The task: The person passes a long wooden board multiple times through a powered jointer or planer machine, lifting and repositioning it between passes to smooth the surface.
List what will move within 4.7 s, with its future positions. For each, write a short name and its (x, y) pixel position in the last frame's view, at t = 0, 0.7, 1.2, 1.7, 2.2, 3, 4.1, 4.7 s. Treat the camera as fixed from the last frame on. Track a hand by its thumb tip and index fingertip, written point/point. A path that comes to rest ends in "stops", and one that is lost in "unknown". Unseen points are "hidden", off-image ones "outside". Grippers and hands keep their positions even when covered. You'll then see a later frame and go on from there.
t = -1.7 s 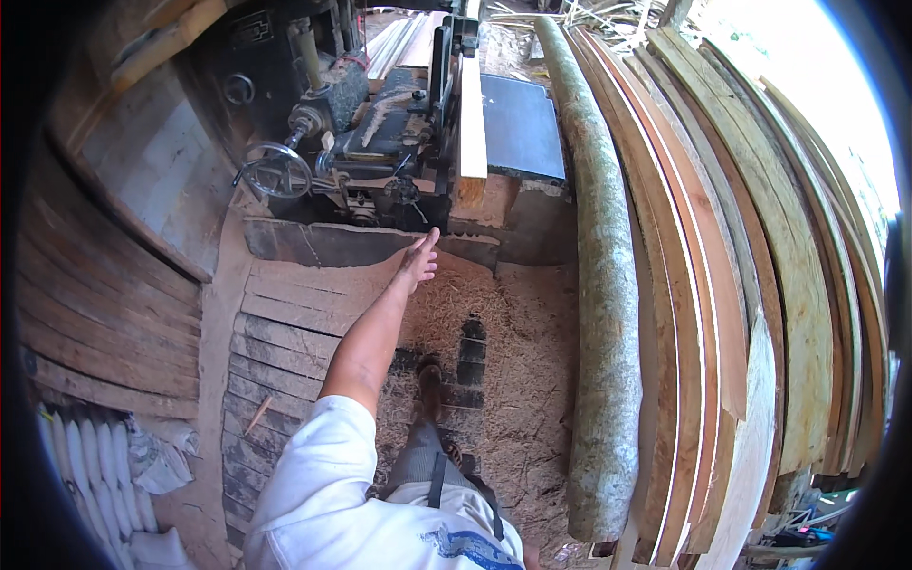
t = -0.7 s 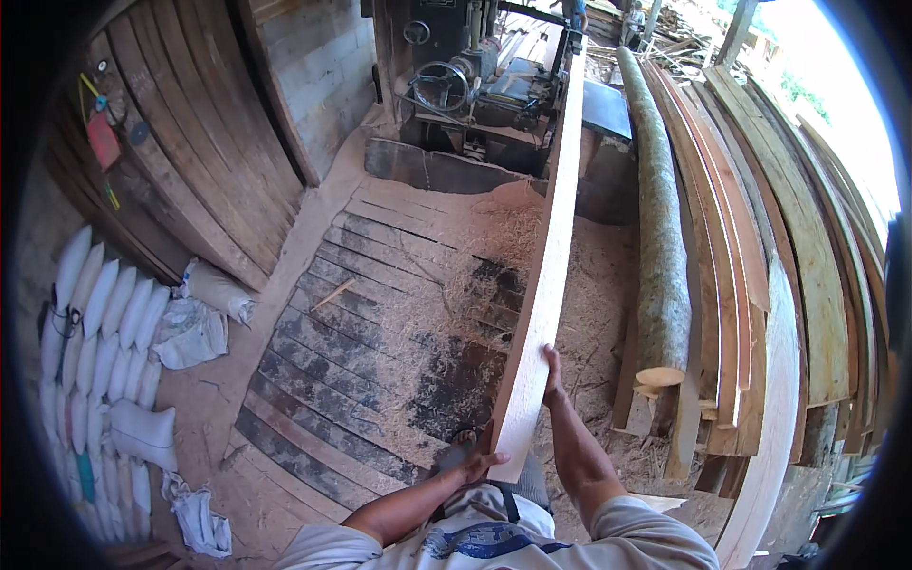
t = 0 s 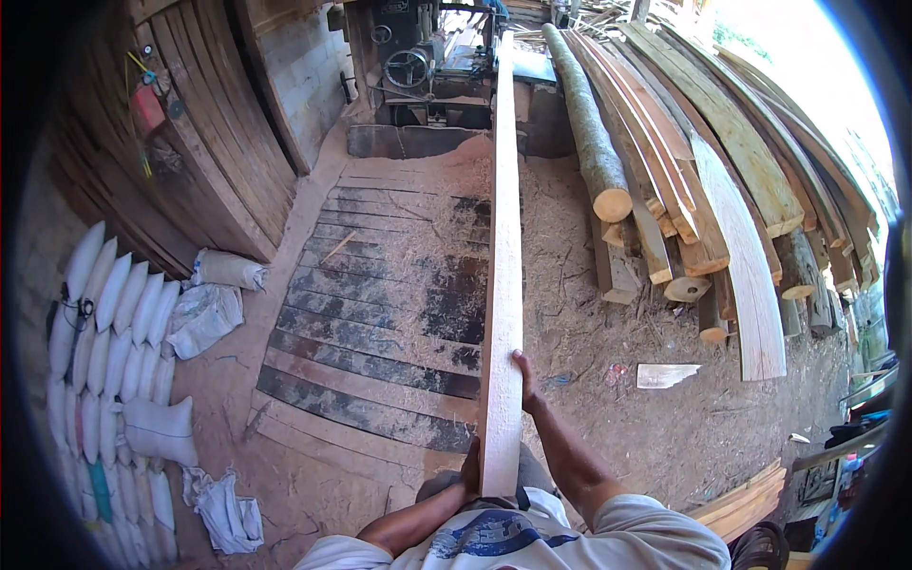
long pale wooden board: (504, 242) (442, 473) (436, 527) (437, 504) (454, 432) (471, 302) (484, 160) (488, 114)
left hand: (473, 439)/(504, 442) outside outside outside outside (461, 553)/(452, 505) (475, 349)/(459, 329) (480, 239)/(472, 238)
right hand: (516, 353)/(492, 361) (453, 505)/(440, 496) (453, 560)/(440, 545) (456, 536)/(443, 524) (468, 488)/(457, 481) (487, 376)/(471, 379) (495, 213)/(483, 225) (496, 157)/(487, 169)

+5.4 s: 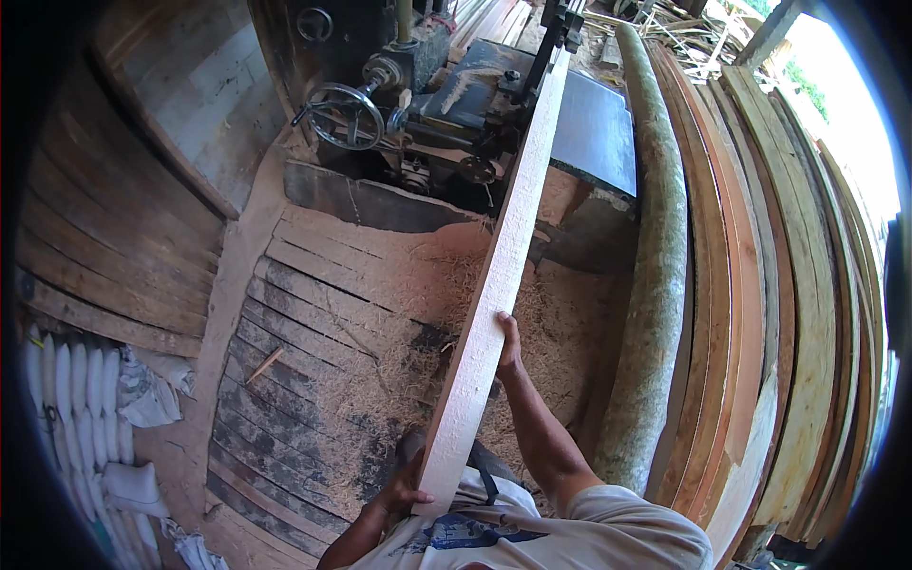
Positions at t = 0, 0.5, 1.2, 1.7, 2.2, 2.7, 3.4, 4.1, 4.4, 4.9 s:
long pale wooden board: (513, 235) (531, 150) (542, 110) (546, 108) (544, 103) (556, 76) (556, 76) (556, 76) (544, 95) (517, 210)
left hand: (430, 503)/(427, 449) (465, 389)/(460, 344) (496, 259)/(483, 254) (518, 174)/(508, 181) (553, 178)/(543, 194) (471, 282)/(461, 296) (457, 253)/(443, 263) (507, 211)/(490, 219) (533, 211)/(498, 198) (491, 422)/(469, 392)
right hand: (502, 315)/(484, 312) (530, 215)/(509, 221) (538, 236)/(531, 228) (543, 182)/(543, 181) (548, 134)/(548, 150) (541, 257)/(545, 270) (517, 347)/(519, 364) (522, 439)/(518, 450) (519, 477)/(514, 483) (502, 444)/(494, 440)

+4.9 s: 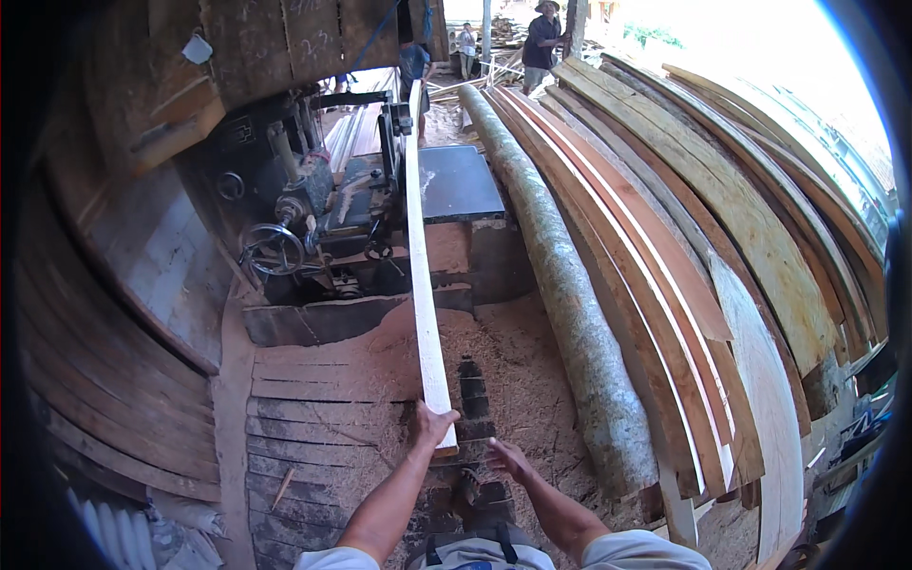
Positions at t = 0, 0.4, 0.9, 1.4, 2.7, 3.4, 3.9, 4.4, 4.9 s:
long pale wooden board: (420, 264) (428, 359) (489, 482) outside outside outside outside outside (475, 564)
left hand: (462, 414)/(436, 403) outside/(457, 553) outside outside unknown
right hand: (494, 443)/(491, 447) (458, 512)/(446, 510) outside outside unknown

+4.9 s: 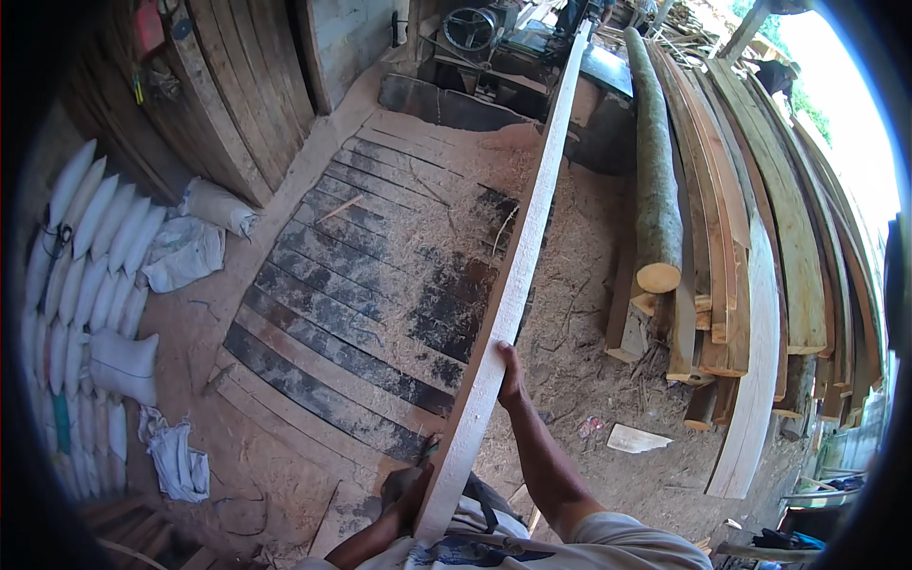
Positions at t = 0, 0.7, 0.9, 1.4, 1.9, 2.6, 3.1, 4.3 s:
long pale wooden board: (522, 264) (541, 185) (548, 158) (557, 120) (562, 96) (568, 72) (571, 70) (575, 42)
left hand: (422, 464)/(451, 475) (472, 342)/(497, 361) (490, 291)/(507, 306) (516, 210)/(529, 228) (529, 147)/(541, 164) (561, 81)/(567, 96) (555, 78)/(571, 90) (526, 127)/(523, 139)
right hand: (503, 344)/(487, 343) (535, 232)/(520, 241) (542, 192)/(528, 203) (554, 143)/(545, 151) (562, 106)/(552, 116) (570, 78)/(568, 84) (569, 88)/(572, 85) (575, 137)/(583, 146)

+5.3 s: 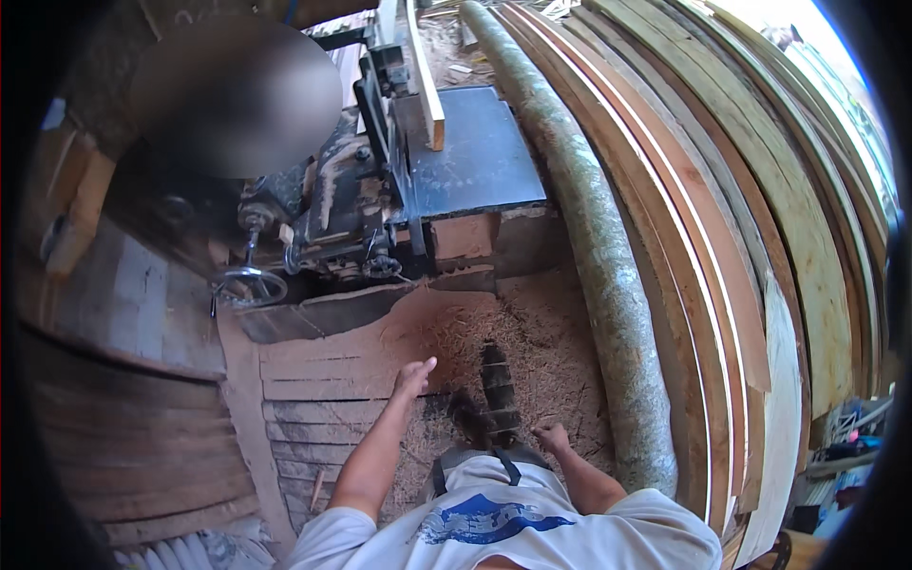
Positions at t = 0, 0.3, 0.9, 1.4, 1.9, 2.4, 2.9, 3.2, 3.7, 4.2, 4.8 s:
long pale wooden board: (425, 83) (425, 83) (485, 292) (509, 543) outside outside outside outside outside outside outside
left hand: (433, 360)/(427, 375) (463, 261)/(430, 256) (527, 407)/(503, 391) outside outside outside outside unknown
right hand: (530, 433)/(538, 441) (547, 472)/(550, 479) (596, 522)/(597, 528) outside/(510, 558) outside outside outside outside outside outside outside

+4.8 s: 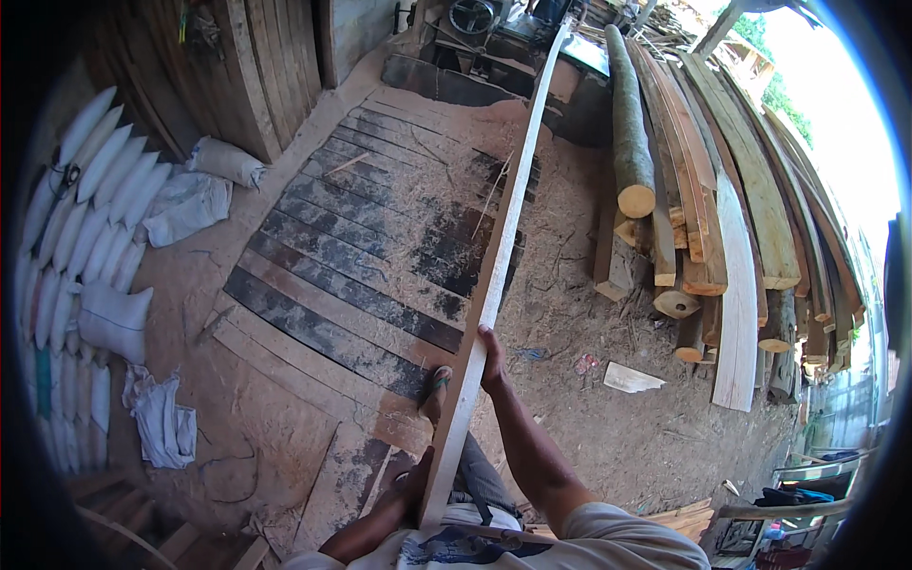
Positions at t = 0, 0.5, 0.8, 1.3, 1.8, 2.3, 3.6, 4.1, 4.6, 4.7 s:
long pale wooden board: (499, 264) (527, 163) (532, 142) (541, 91) (545, 78) (552, 58) (558, 35) (560, 31) (550, 19) (550, 19)
left hand: (430, 453)/(452, 466) (460, 352)/(482, 368) (476, 305)/(498, 321) (494, 220)/(510, 240) (499, 187)/(510, 204) (519, 127)/(530, 141) (541, 62)/(549, 73) (532, 83)/(535, 99) (517, 110)/(515, 110) (503, 107)/(498, 115)
right hand: (484, 329)/(470, 333) (510, 236)/(498, 241) (524, 194)/(511, 204) (531, 137)/(522, 147) (538, 100)/(531, 108) (544, 82)/(540, 87) (549, 63)/(551, 64) (555, 47)/(556, 51) (519, 66)/(515, 68) (536, 90)/(533, 93)

